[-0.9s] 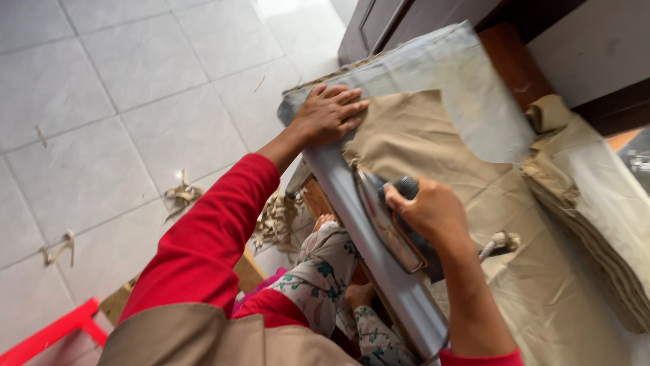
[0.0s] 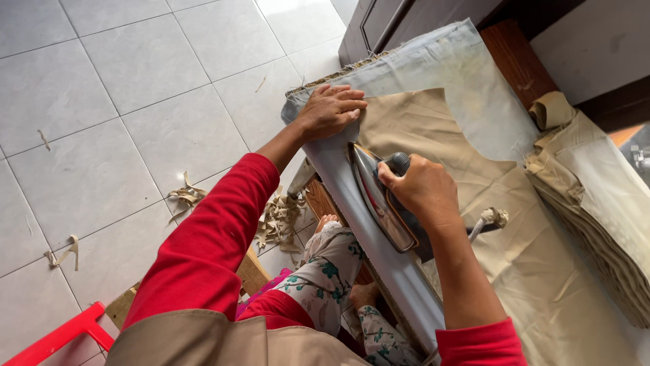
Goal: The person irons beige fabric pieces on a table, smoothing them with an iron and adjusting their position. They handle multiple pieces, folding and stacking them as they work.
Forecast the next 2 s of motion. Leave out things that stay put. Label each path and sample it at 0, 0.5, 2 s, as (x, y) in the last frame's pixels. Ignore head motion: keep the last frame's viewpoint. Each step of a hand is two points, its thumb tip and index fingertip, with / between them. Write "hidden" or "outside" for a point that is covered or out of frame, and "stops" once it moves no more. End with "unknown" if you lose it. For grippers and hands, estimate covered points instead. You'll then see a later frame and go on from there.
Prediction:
metal clothes iron with dark handle: (389, 200) (401, 227) (393, 216)
left hand: (367, 118)/(379, 111) (375, 139)/(375, 112) (363, 112)/(366, 107)
right hand: (378, 177)/(407, 183) (390, 206)/(415, 214) (377, 199)/(407, 207)

